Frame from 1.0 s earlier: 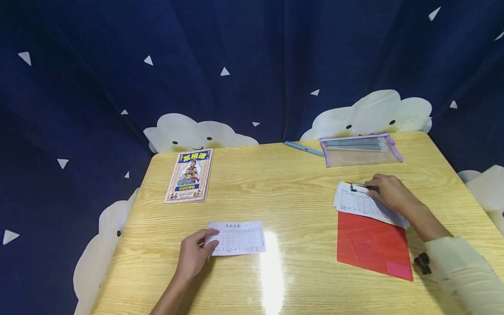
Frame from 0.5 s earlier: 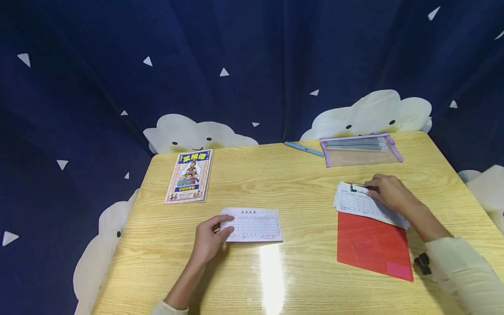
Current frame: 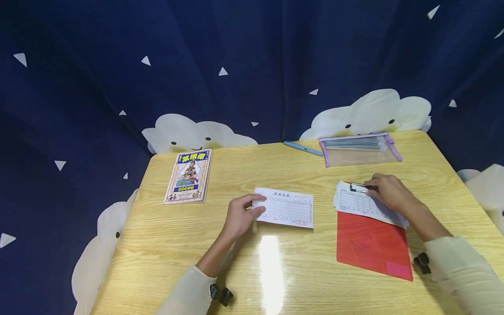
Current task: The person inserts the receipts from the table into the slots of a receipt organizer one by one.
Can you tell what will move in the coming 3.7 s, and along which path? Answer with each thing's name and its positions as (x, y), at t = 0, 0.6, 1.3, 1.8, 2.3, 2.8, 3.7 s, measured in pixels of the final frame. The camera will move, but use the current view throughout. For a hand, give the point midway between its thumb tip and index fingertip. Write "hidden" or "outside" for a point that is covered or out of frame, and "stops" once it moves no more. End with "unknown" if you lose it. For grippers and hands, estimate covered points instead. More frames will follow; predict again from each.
white paper receipt: (283, 208) (340, 206) (366, 214) (370, 211) (370, 210) (371, 207) (370, 204)
left hand: (268, 204) (323, 197) (341, 203) (347, 207) (347, 206) (348, 203) (340, 199)

